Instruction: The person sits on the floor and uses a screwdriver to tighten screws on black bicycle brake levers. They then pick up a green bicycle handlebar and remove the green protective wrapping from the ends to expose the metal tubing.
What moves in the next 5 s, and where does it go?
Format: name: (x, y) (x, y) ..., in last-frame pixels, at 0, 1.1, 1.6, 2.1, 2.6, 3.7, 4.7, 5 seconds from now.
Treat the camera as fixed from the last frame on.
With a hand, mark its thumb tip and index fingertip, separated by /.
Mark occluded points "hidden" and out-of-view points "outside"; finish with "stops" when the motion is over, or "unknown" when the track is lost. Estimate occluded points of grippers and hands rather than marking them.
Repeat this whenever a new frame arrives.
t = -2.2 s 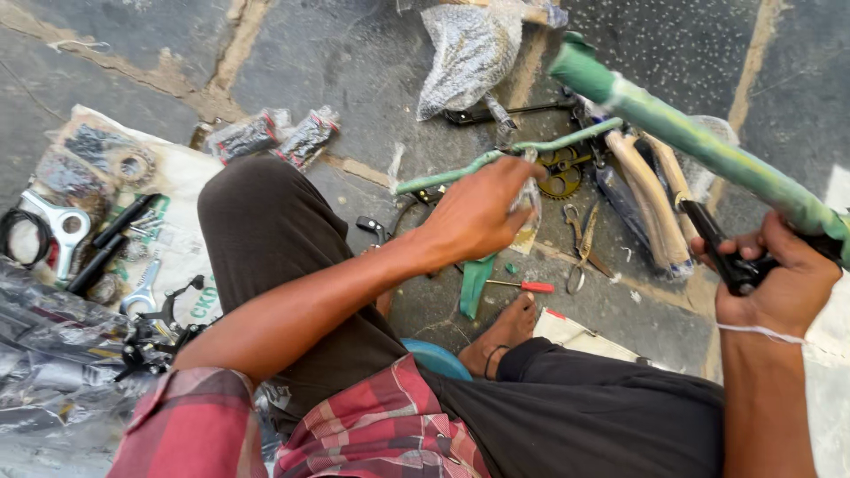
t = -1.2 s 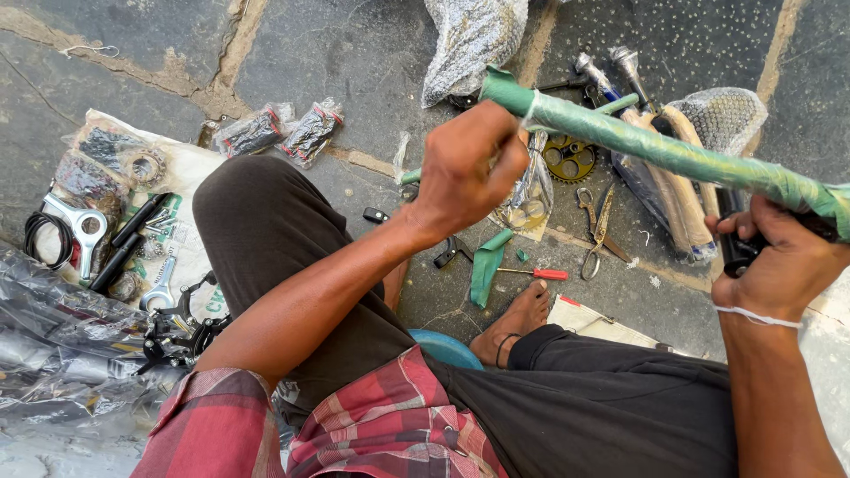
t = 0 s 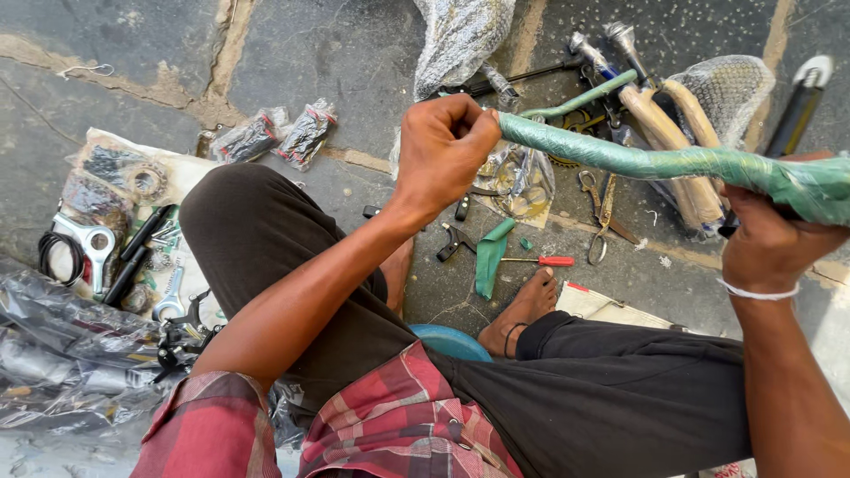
green-wrapped bicycle handlebar with black stem: (777, 181) (813, 198) (848, 74) (825, 140) (792, 147) (768, 182) (784, 205) (803, 181)
left hand: (491, 116)/(485, 142) (546, 144)/(536, 139) (594, 297)/(615, 284) (551, 95)/(541, 57) (535, 109)/(523, 121) (525, 164)/(532, 147) (457, 98)/(457, 41) (529, 195)/(535, 169)
right hand: (736, 187)/(749, 189) (767, 216)/(766, 216) outside/(832, 175) (793, 143)/(779, 159) (745, 145)/(751, 151) (722, 188)/(722, 186) (723, 222)/(720, 217) (744, 187)/(768, 187)

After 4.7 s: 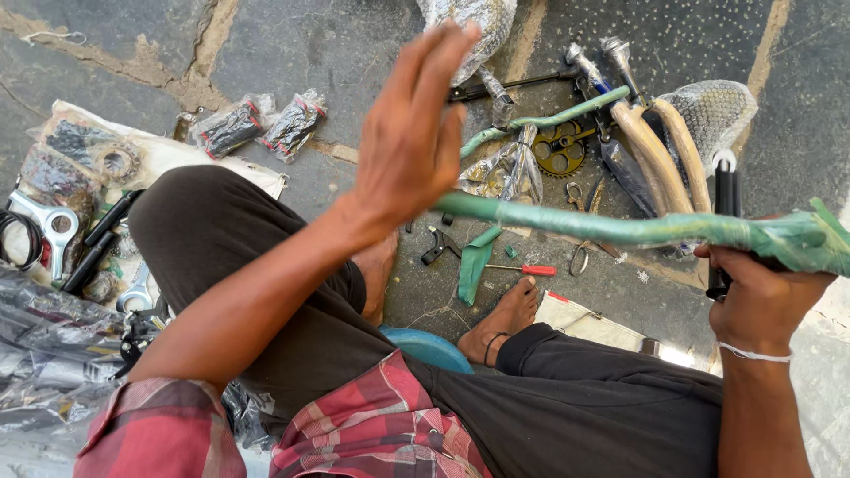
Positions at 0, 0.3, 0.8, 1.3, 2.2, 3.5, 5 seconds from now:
green-wrapped bicycle handlebar with black stem: (768, 239) (787, 217) (748, 222) (752, 199) (771, 175) (747, 231) (786, 262)
left hand: (456, 108)/(462, 51) (523, 212)/(530, 186) (504, 139)/(499, 135) (534, 162)/(526, 152) (552, 46)/(552, 61) (532, 214)/(494, 213) (525, 243)/(524, 294)
right hand: (708, 251)/(706, 245) (731, 218)/(754, 220) (706, 214)/(739, 209) (712, 191)/(723, 195) (723, 159)/(722, 166) (689, 239)/(698, 233) (730, 266)/(754, 249)

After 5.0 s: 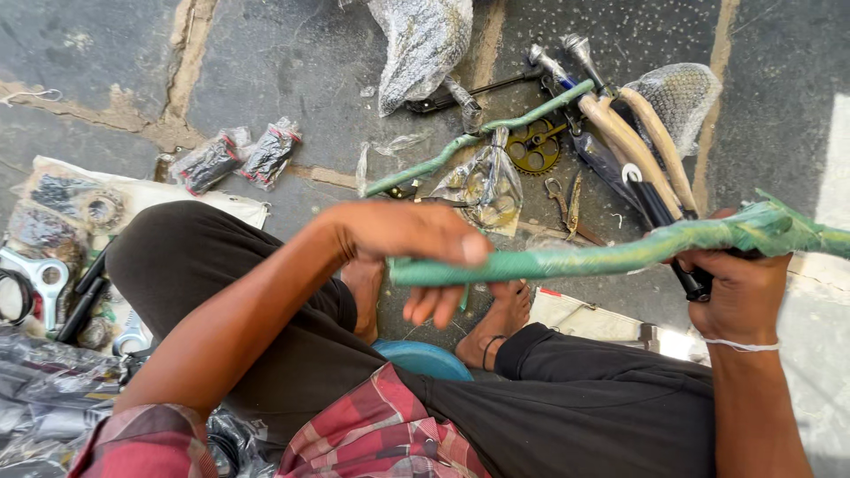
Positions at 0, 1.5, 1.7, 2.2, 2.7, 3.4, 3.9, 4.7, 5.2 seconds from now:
green-wrapped bicycle handlebar with black stem: (744, 232) (659, 213) (658, 190) (731, 187) (723, 193) (714, 191) (668, 176) (779, 101) (675, 121)
strip of green protective wrapping: hidden (468, 186) (517, 186) (583, 71) (553, 70) (543, 71) (461, 85) hidden hidden
left hand: (480, 243)/(492, 293) (465, 208)/(465, 195) (482, 234)/(497, 222) (411, 126)/(411, 93) (410, 130)/(403, 106) (388, 109)/(372, 64) (478, 132)/(457, 126) (537, 116)/(501, 75) (511, 166)/(478, 173)
right hand: (693, 243)/(713, 223) (607, 236)/(614, 230) (610, 209)/(620, 204) (694, 189)/(687, 195) (676, 200)/(674, 201) (671, 197)/(672, 198) (617, 190)/(629, 186) (729, 84)/(717, 119) (626, 127)/(626, 136)

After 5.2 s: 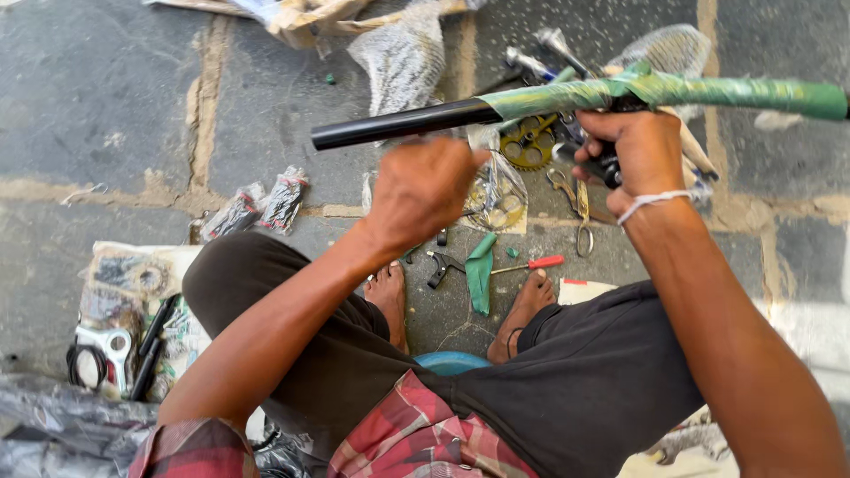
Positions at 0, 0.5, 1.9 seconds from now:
green-wrapped bicycle handlebar with black stem: (627, 93) (641, 78) (298, 96)
left hand: (478, 168)/(450, 181) (468, 158)/(444, 124) (301, 63)/(296, 87)
right hand: (582, 109)/(585, 117) (619, 94)/(613, 105) (483, 310)/(468, 303)

